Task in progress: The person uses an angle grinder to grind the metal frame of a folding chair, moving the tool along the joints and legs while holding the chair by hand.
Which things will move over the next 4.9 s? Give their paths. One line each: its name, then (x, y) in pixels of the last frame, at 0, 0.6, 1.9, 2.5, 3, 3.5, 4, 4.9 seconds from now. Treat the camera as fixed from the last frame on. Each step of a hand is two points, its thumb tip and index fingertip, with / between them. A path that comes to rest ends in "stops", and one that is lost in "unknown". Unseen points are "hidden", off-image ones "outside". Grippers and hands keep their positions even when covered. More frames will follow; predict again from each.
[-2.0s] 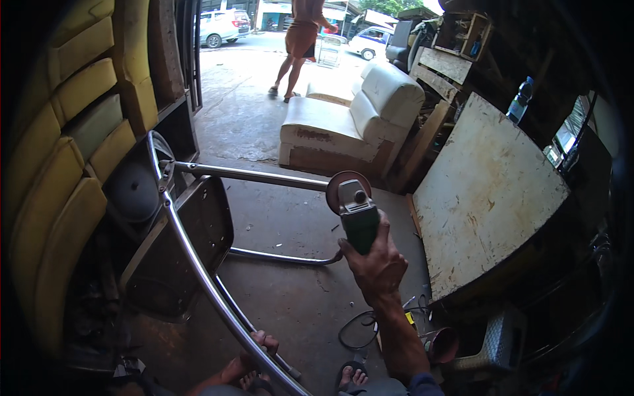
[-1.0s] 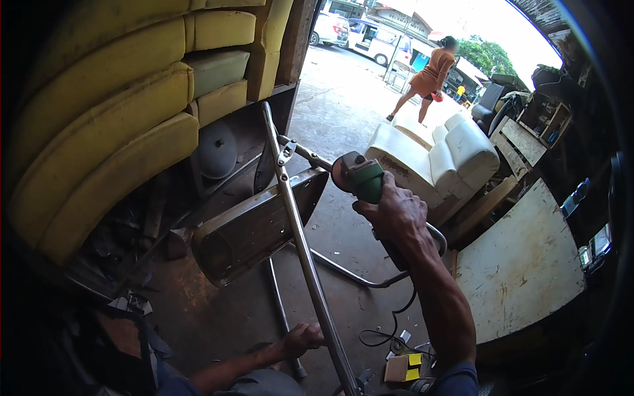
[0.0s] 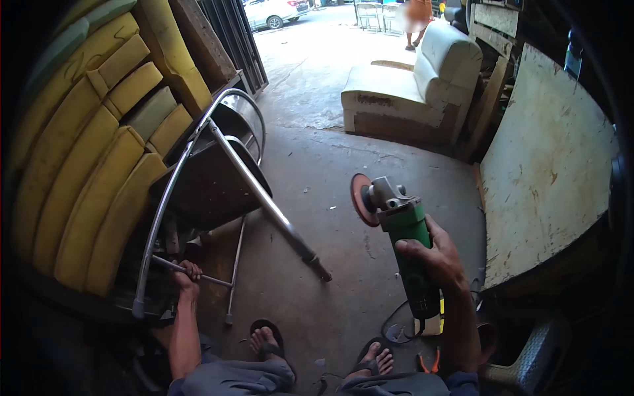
green angle grinder: (406, 233) (341, 294) (313, 320) (317, 320) (312, 317) (302, 312) (268, 258) (345, 307)
metal folding chair: (213, 183) (228, 182) (225, 192) (221, 193) (218, 195) (218, 193) (211, 194) (221, 191)
left hand: (173, 258)/(186, 274) (189, 236)/(203, 235) (216, 236)/(213, 221) (218, 232)/(219, 218) (203, 229)/(217, 220) (197, 233)/(213, 222) (181, 232)/(218, 225) (234, 223)/(247, 219)
right hand: (402, 240)/(405, 221) (339, 304)/(339, 287) (319, 330)/(319, 312) (330, 348)/(329, 301) (320, 349)/(319, 301) (309, 339)/(308, 292) (270, 281)/(287, 252) (343, 323)/(349, 288)

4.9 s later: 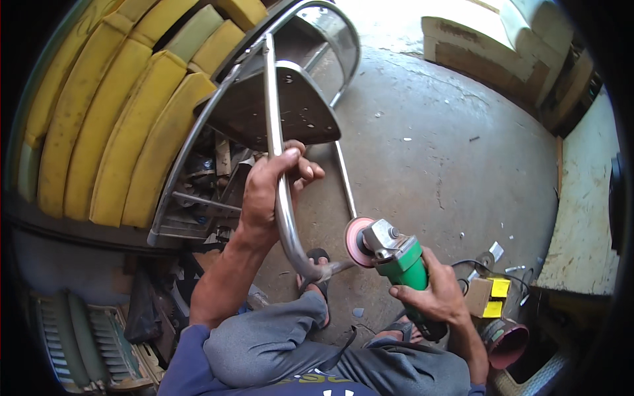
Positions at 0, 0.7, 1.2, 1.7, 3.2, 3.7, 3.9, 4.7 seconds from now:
green angle grinder: (403, 267) (440, 263) (439, 264) (434, 259) (435, 239) (436, 240) (428, 241) (417, 262)
metal folding chair: (275, 109) (318, 115) (332, 116) (330, 115) (312, 103) (335, 110) (341, 111) (339, 116)
left hand: (286, 147)/(304, 143) (318, 86)/(334, 95) (335, 97)/(346, 108) (320, 106)/(334, 117) (350, 72)/(354, 89) (342, 80)/(348, 100) (327, 92)/(336, 111) (308, 109)/(320, 124)
right hand: (395, 288)/(412, 244) (425, 279)/(449, 251) (431, 280)/(442, 253) (425, 277)/(435, 249) (424, 241)/(444, 241) (426, 245)/(447, 237) (417, 253)/(440, 239) (409, 280)/(437, 246)

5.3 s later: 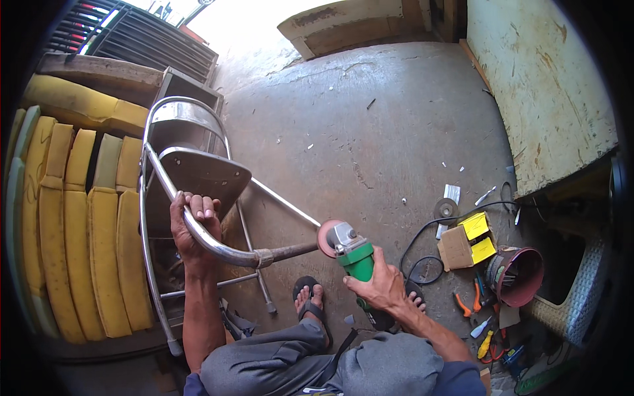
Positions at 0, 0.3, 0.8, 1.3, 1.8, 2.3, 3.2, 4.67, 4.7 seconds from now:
green angle grinder: (358, 263) (350, 273) (355, 258) (343, 260) (332, 252) (312, 269) (345, 279) (290, 299) (286, 300)
left hand: (178, 195)/(189, 202) (178, 194)/(188, 203) (178, 212)/(183, 226) (175, 224)/(180, 231) (175, 227)/(180, 234) (175, 226)/(181, 233) (174, 228)/(180, 234) (177, 251)/(181, 250) (177, 251)/(182, 250)
right hand: (348, 281)/(370, 248) (343, 293)/(365, 256) (357, 275)/(368, 246) (348, 277)/(356, 250) (341, 270)/(346, 243) (319, 291)/(318, 251) (339, 299)/(350, 265) (296, 318)/(298, 286) (294, 320)/(294, 286)

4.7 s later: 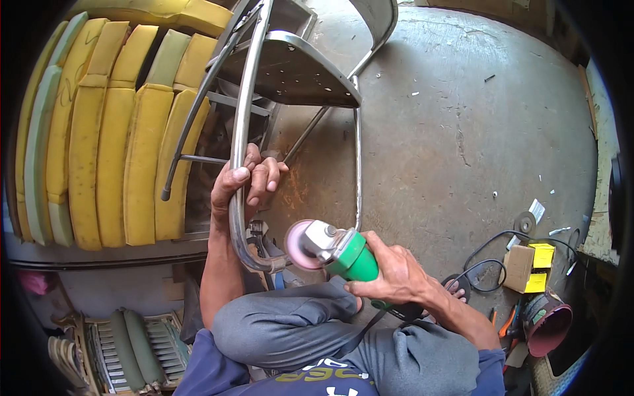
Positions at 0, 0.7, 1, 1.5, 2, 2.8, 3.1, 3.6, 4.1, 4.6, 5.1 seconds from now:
green angle grinder: (351, 257) (334, 237) (344, 247) (330, 267) (320, 256) (296, 253) (287, 260) (304, 305) (323, 314) (325, 315) (346, 328)
metal folding chair: (289, 74) (270, 81) (263, 82) (268, 81) (273, 75) (245, 91) (236, 92) (223, 104) (227, 98) (230, 98) (234, 98)
left hand: (240, 170)/(247, 168) (224, 170)/(257, 157) (220, 173)/(260, 158) (208, 178)/(266, 159) (204, 173)/(260, 152) (222, 161)/(264, 147) (237, 158)/(270, 147) (238, 132)/(267, 143) (260, 113)/(292, 122) (283, 100)/(312, 110) (293, 88)/(334, 96)
right hand: (353, 284)/(363, 243) (336, 262)/(345, 222) (344, 273)/(351, 235) (329, 297)/(331, 250) (318, 282)/(320, 243) (308, 296)/(307, 230) (297, 301)/(295, 228) (316, 337)/(311, 276) (324, 348)/(335, 287) (321, 349)/(337, 292) (333, 359)/(369, 303)

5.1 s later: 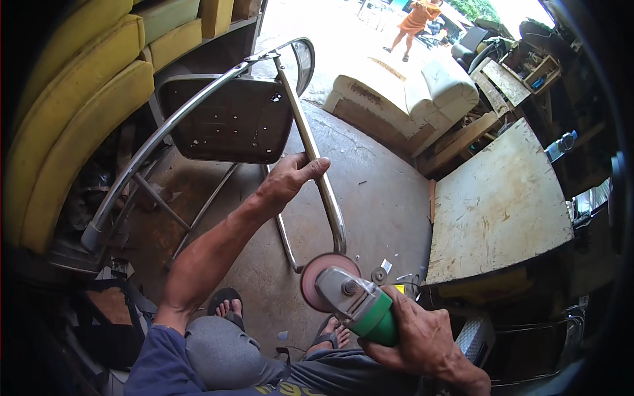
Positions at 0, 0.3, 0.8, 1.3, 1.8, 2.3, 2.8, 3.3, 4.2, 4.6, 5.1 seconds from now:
green angle grinder: (371, 314) (382, 313) (412, 286) (410, 297) (426, 306) (423, 300) (403, 239) (435, 132) (482, 106) (496, 132) (514, 179)
metal folding chair: (233, 121) (233, 120) (229, 117) (259, 127) (337, 82) (293, 77) (251, 100) (293, 82) (361, 64) (395, 68) (420, 82)
left hand: (331, 162)/(324, 174) (327, 160)/(320, 173) (306, 120)/(309, 129) (311, 122)/(308, 126) (375, 111)/(369, 111) (262, 154)/(251, 160) (224, 224)/(213, 212) unknown
right hand: (365, 344)/(384, 289) (374, 344)/(392, 289) (399, 314)/(423, 267) (402, 306)/(416, 296) (418, 312)/(427, 302) (416, 306)/(426, 295) (418, 239)/(399, 231) (444, 127)/(435, 101) (471, 105)/(478, 81) (484, 128)/(487, 101) (496, 165)/(505, 141)

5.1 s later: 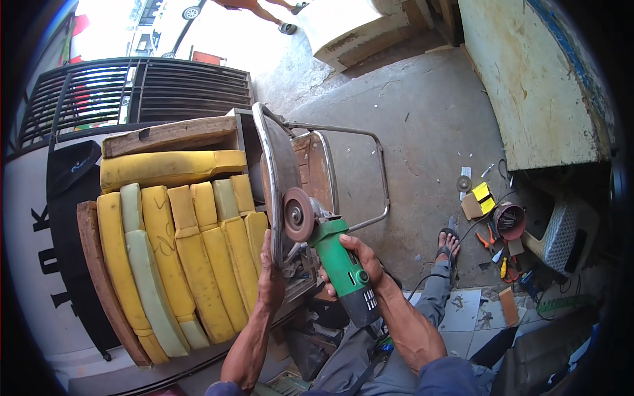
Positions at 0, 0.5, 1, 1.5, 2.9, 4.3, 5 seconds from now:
green angle grinder: (337, 259) (337, 289) (339, 286) (341, 269) (383, 230) hidden hidden
metal folding chair: (309, 178) (307, 187) (307, 188) (306, 189) (298, 187) stops
left hand: (263, 252)/(271, 229) (260, 251)/(275, 233) (258, 249)/(275, 230) (260, 251)/(274, 229) (303, 299)/(286, 264) (366, 331)/(362, 330) (376, 357)/(385, 359)
right hand: (344, 236)/(321, 254) (338, 276)/(323, 295) (331, 280)/(331, 287) (328, 268)/(342, 265) (380, 212)/(374, 228) unknown

